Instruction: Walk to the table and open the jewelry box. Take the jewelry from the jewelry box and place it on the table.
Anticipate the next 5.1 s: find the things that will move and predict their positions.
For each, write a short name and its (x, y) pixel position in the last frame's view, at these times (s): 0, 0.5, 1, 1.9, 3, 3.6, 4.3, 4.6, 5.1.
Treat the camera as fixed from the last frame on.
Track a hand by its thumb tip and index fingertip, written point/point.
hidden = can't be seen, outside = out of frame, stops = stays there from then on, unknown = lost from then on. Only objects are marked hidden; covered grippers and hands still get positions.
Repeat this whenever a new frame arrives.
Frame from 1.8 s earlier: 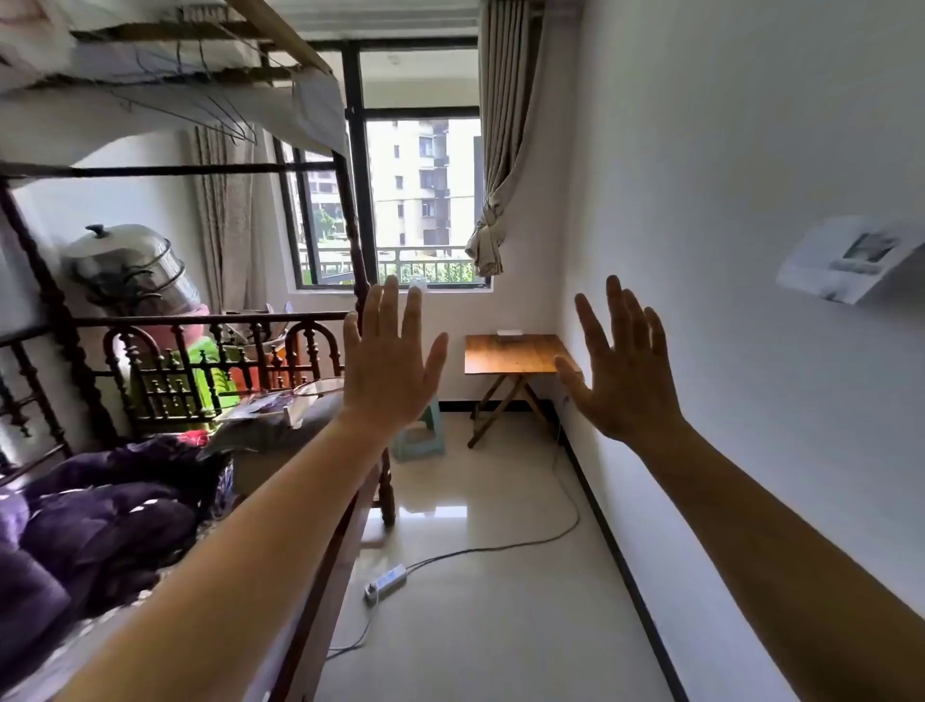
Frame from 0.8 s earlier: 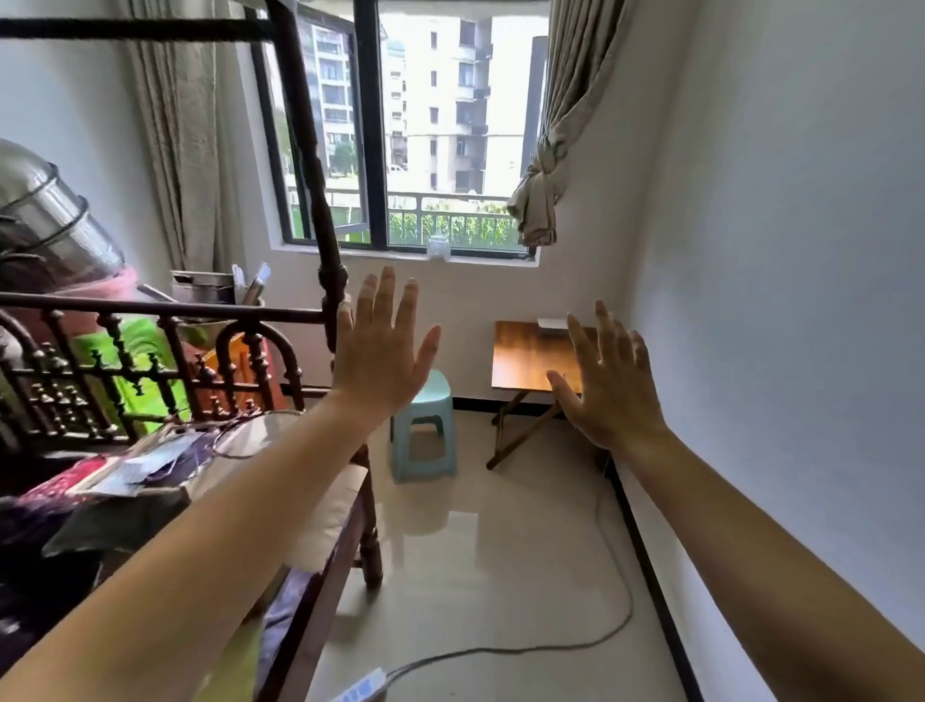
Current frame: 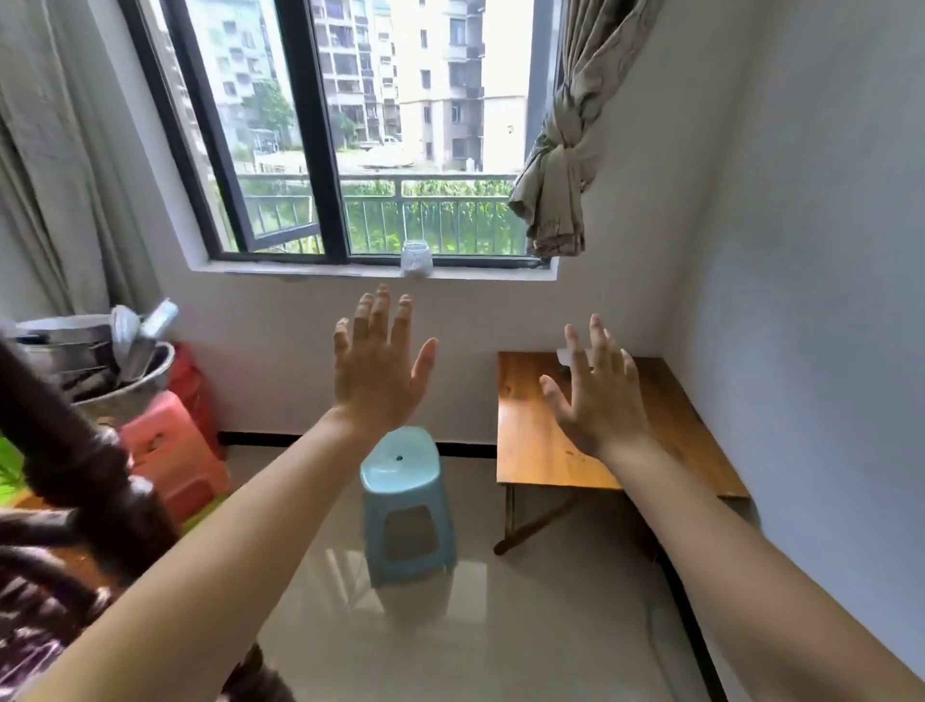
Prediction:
clear plastic jewelry box with white lid: (565, 359) (565, 359) (565, 359) (565, 359) (568, 361) (538, 372) (537, 367) stops
left hand: (430, 340)/(401, 300) (461, 274)/(449, 256) (515, 288)/(508, 274) (584, 342)/(584, 340) (559, 356)/(561, 351) (526, 383)/(540, 364) (540, 347)/(543, 357) (540, 361)/(539, 368) (536, 373)/(539, 373)
right hand: (546, 377)/(572, 329) (534, 307)/(553, 280) (568, 308)/(587, 296) (605, 362)/(622, 363) (581, 368)/(601, 373) (550, 388)/(570, 398) (548, 387)/(569, 394) (548, 387)/(566, 392) (552, 386)/(563, 384)

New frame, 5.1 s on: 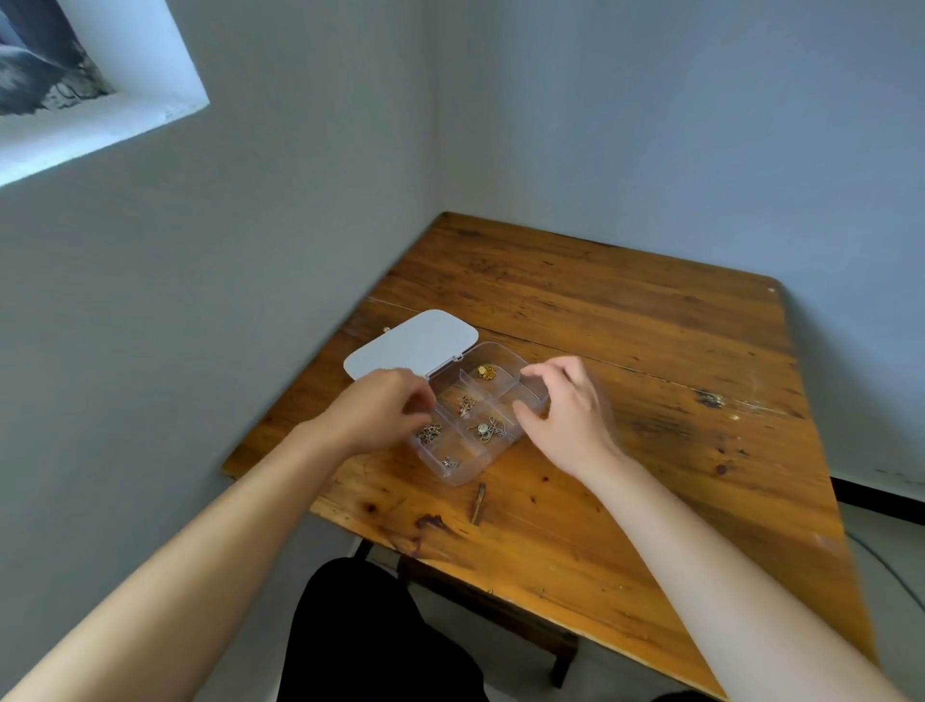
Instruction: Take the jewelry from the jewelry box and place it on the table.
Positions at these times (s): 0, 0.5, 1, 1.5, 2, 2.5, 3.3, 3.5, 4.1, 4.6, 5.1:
silver chain necklace with round pendant: (429, 433) (429, 433) (439, 409) (452, 381) (616, 400) (612, 484) (598, 483) stops
silver necklace with pale blue pendant: (488, 430) (488, 430) (507, 406) (529, 377) (750, 413) (739, 452) (724, 503) (721, 514) stops
thin rose-gold necklace with white pendant: (465, 407) (465, 407) (465, 407) (465, 407) (465, 407) (465, 407) (465, 407) (465, 407) (465, 407) (465, 407) (440, 387)
left hand: (429, 413)/(434, 405) (419, 418)/(430, 404) (421, 413)/(432, 409) (449, 342)/(454, 347) (629, 345)/(636, 342) (598, 475)/(602, 465) (486, 432)/(492, 425) (457, 444)/(461, 452) (454, 468)/(464, 447) (428, 448)/(434, 437) (431, 451)/(433, 437)
right hand: (515, 400)/(522, 372) (485, 423)/(481, 398) (488, 420)/(495, 415) (553, 340)/(549, 330) (770, 344)/(768, 327) (717, 485)/(709, 468) (651, 455)/(640, 437) (583, 423)/(569, 404) (471, 405)/(437, 386) (462, 386)/(427, 383) (447, 393)/(435, 387)

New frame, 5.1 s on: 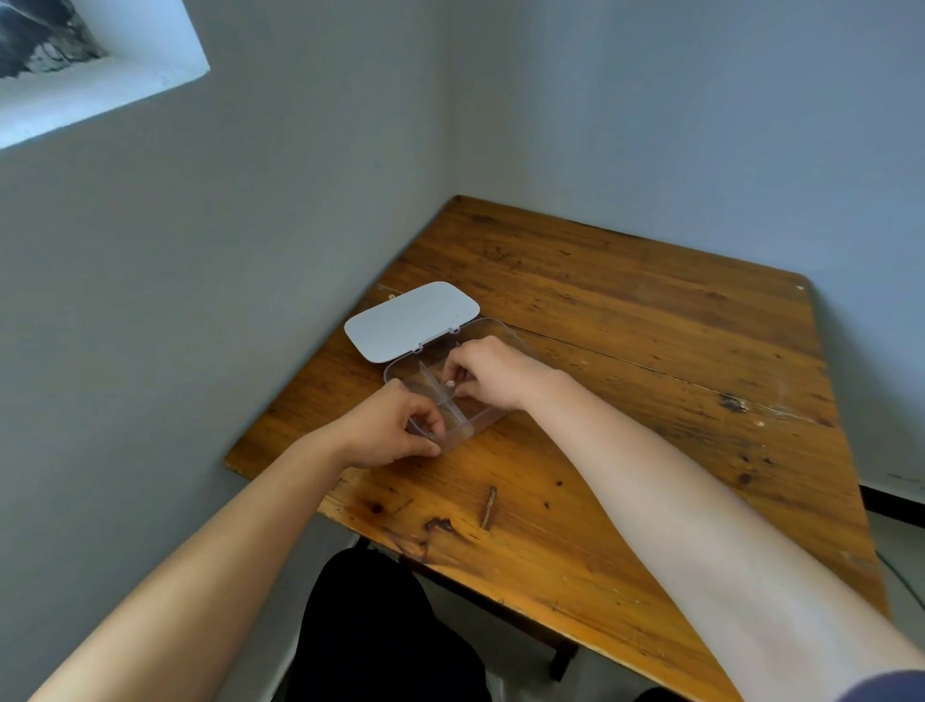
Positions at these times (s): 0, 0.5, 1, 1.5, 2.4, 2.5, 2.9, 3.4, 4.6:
small silver jewelry piece: hidden (443, 410) (532, 347) (693, 380) (651, 446) stops
thin rose-gold necklace with white pendant: (451, 384) (471, 344) (618, 308) (829, 396) (774, 440) (769, 444) (750, 458) stops
gold necklace with red pendant: (503, 366) (503, 366) (503, 366) (503, 366) (503, 366) (503, 366) (503, 366) hidden (703, 377)
left hand: (440, 451)/(443, 436) (444, 409)/(444, 402) (533, 340)/(532, 342) (687, 381)/(689, 381) (583, 393)/(582, 384) (521, 382)/(519, 374) (453, 389)/(450, 388) (454, 392)/(446, 392) (556, 420)/(554, 403)
right hand: (458, 389)/(446, 382) (468, 328)/(472, 324) (666, 262)/(665, 263) (863, 331)/(855, 329) (719, 439)/(701, 422) (672, 430)/(659, 413) (524, 356)/(508, 338) (491, 346)/(480, 349) (715, 350)/(713, 335)

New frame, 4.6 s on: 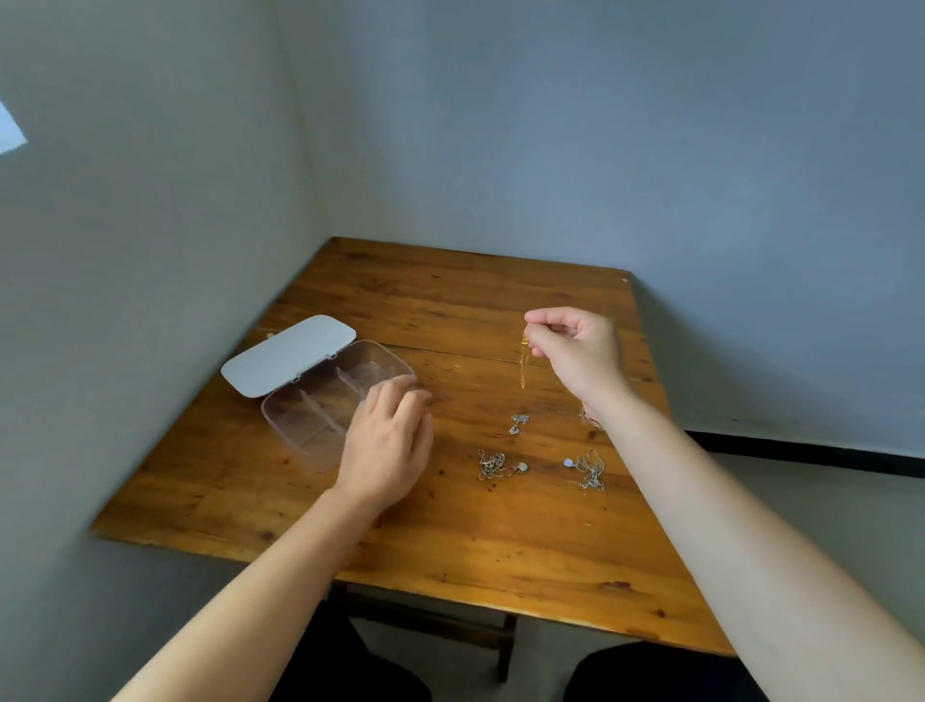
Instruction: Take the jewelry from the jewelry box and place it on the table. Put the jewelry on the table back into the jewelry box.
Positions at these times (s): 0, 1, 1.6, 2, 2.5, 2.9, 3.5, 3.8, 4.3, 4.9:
silver chain necklace with round pendant: (497, 466) (497, 466) (506, 469) (492, 472) (371, 377) (319, 366) (321, 353) (326, 398) stops
silver necklace with pale blue pendant: (587, 469) (587, 469) (572, 465) (562, 464) (489, 358) (404, 322) (365, 363) (367, 372) stops
gold necklace with red pendant: (523, 352) (520, 384) stops
left hand: (423, 414)/(422, 400) (454, 443)/(447, 438) (496, 466)/(495, 461) (477, 454)/(482, 454) (339, 338)/(350, 343) (293, 322)/(307, 324) (287, 311)/(298, 311) (316, 366)/(323, 365) (373, 351)/(378, 346) (515, 436)/(525, 400)
right hand: (530, 330)/(525, 318) (567, 417)/(559, 402) (570, 473)/(578, 457) (567, 464)/(568, 469) (491, 337)/(486, 344) (405, 296)/(401, 302) (365, 342)/(363, 341) (384, 363)/(371, 353) (472, 348)/(461, 343) (604, 421)/(634, 400)

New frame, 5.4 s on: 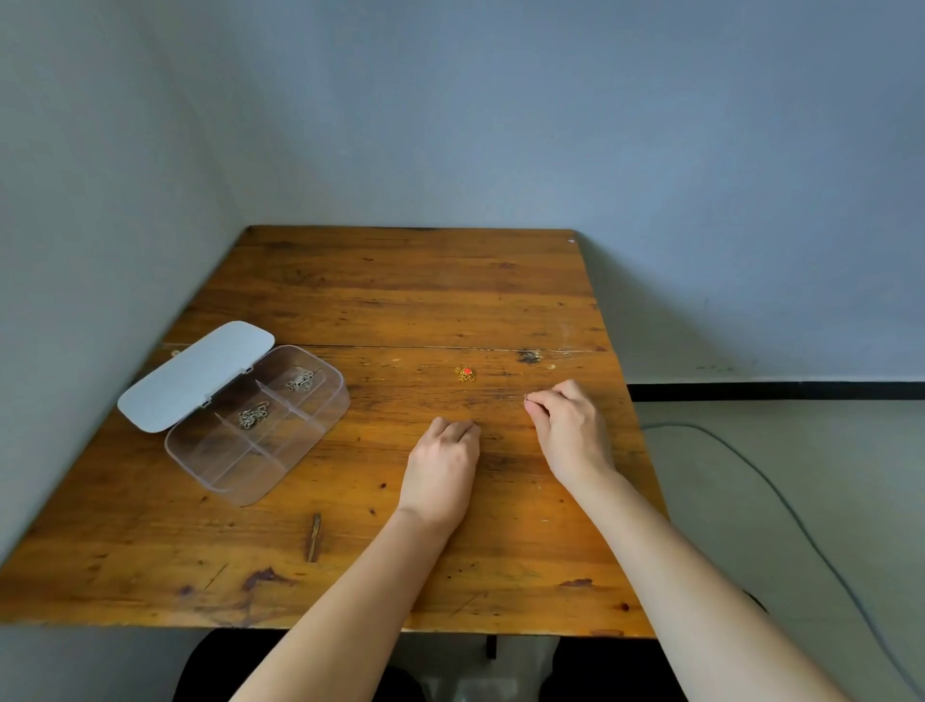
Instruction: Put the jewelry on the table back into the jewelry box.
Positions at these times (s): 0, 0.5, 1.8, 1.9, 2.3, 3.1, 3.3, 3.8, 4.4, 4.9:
thin rose-gold necklace with white pendant: hidden hidden (325, 340) (306, 342) (314, 365) (327, 401) stops
gold necklace with red pendant: (465, 373) (465, 373) (465, 373) (465, 373) (465, 373) (465, 373) (466, 365) (468, 343) (470, 319) (478, 325)
left hand: (453, 466)/(466, 445) (426, 438)/(438, 426) (268, 425)/(277, 413) (268, 426)/(275, 415) (268, 425)/(276, 411) (368, 455)/(385, 427) (373, 467)/(385, 441) stops
right hand: (530, 405)/(534, 397) (534, 405)/(538, 404) (308, 297)/(307, 302) (298, 299)/(296, 307) (306, 365)/(309, 370) (479, 387)/(475, 346) (486, 396)/(455, 358) (481, 399)/(456, 376) (476, 295)/(468, 286) (487, 327)/(490, 308)

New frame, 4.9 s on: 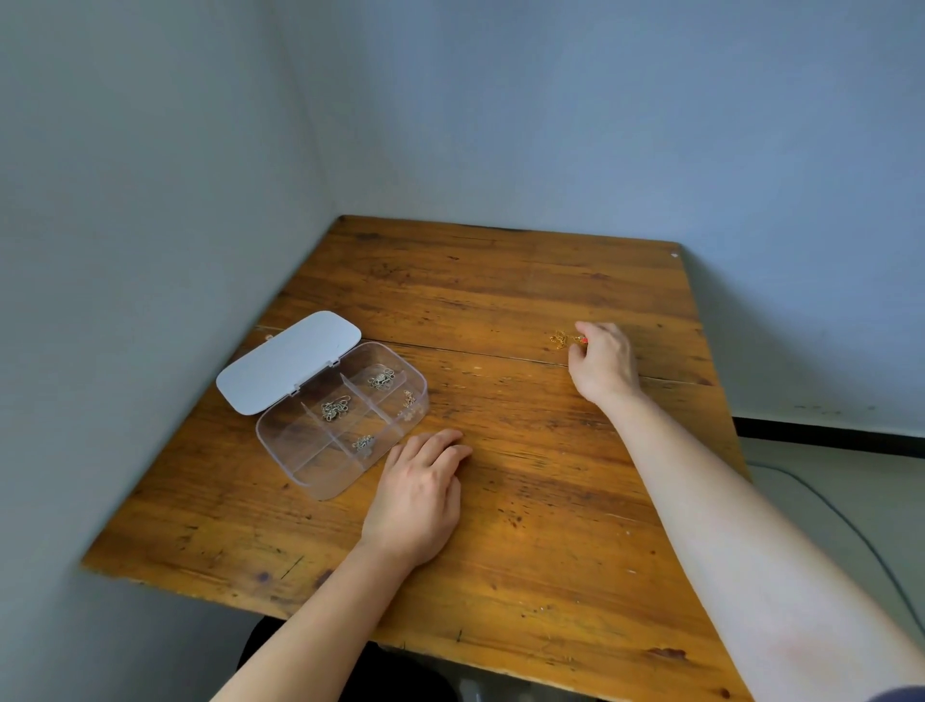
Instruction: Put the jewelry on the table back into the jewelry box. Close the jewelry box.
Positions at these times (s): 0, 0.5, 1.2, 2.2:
clear plastic jewelry box with white lid: (330, 404) (330, 404) (322, 401) (350, 413)
left hand: (449, 475)/(466, 452) (315, 387)/(311, 361) (197, 365)/(193, 359) (349, 480)/(334, 402)
right hand: (577, 343)/(581, 323) (446, 396)/(457, 376) (395, 422)/(400, 394) (412, 430)/(426, 385)

